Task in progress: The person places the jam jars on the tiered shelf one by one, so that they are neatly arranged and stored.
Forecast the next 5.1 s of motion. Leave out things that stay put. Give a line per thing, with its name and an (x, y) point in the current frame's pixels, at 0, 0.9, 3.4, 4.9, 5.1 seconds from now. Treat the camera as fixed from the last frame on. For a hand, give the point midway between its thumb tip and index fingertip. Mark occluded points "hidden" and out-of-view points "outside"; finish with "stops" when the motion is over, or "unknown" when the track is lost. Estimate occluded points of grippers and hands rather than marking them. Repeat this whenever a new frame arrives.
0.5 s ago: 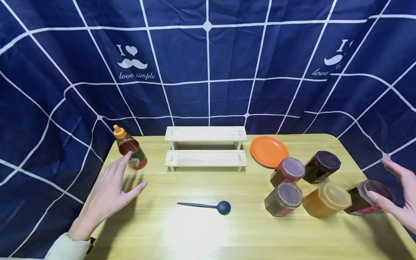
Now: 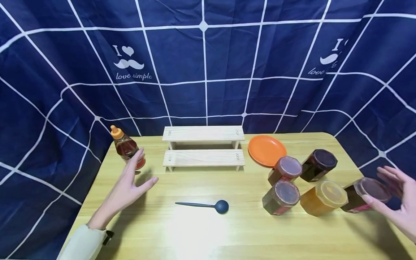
dark jam jar with pink label: (363, 196) (365, 196) (350, 138) (223, 113) (213, 116)
left hand: (155, 163) (168, 149) (174, 149) stops
right hand: (387, 183) (376, 194) (362, 128) (229, 103) (217, 106)

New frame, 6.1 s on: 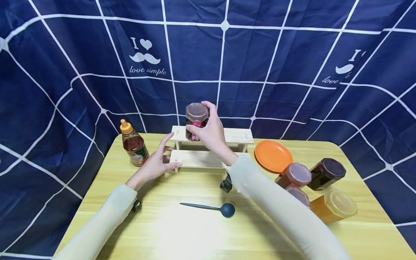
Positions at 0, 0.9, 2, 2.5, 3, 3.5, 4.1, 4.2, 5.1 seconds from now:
right hand: (200, 114) (201, 113) (228, 124) (270, 128) (312, 137) (343, 151) (375, 175) (377, 180) (354, 205)

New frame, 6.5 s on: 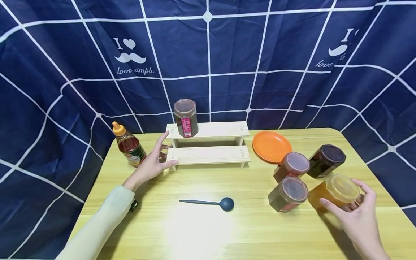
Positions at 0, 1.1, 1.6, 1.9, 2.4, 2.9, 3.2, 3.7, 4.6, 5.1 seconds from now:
yellow jam jar: (333, 194) (357, 177) (358, 160) (348, 149) (316, 123) (281, 112) (267, 106) (247, 107) (225, 116) (223, 116)
right hand: (345, 193) (373, 172) (375, 154) (364, 140) (331, 115) (294, 102) (279, 96) (255, 99) (233, 109) (231, 109)

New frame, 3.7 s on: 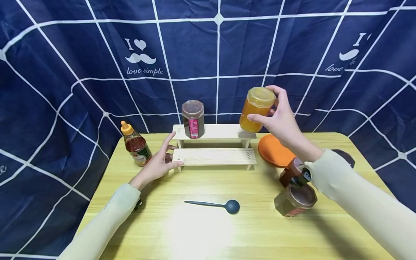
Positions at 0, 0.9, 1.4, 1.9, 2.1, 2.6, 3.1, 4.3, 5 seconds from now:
yellow jam jar: (257, 110) (233, 118) stops
right hand: (264, 102) (241, 111) (238, 111) (237, 113) (237, 112) (238, 112) (247, 112) (311, 107) (359, 126)

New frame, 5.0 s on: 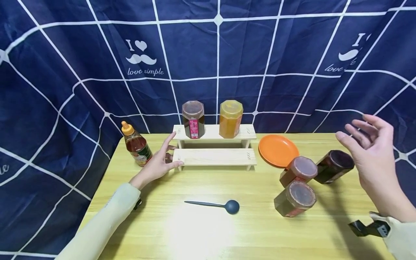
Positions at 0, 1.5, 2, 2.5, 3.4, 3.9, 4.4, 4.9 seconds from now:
black-purple jam jar: (333, 167) (334, 166) (334, 166) (334, 167) (342, 151) (340, 142) (317, 137) (289, 137)
right hand: (359, 127) (346, 163) (341, 161) (344, 162) (355, 147) (352, 138) (328, 132) (299, 130)

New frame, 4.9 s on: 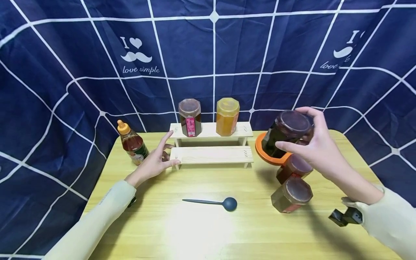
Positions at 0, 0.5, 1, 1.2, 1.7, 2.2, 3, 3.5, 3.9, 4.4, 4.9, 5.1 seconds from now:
black-purple jam jar: (285, 134) (248, 137) (219, 142) (212, 144) (200, 145) (196, 146) (192, 145) stops
right hand: (295, 127) (254, 130) (223, 136) (215, 138) (203, 140) (199, 141) (198, 139) (212, 138) (238, 133) (275, 139) (303, 162) (311, 171)

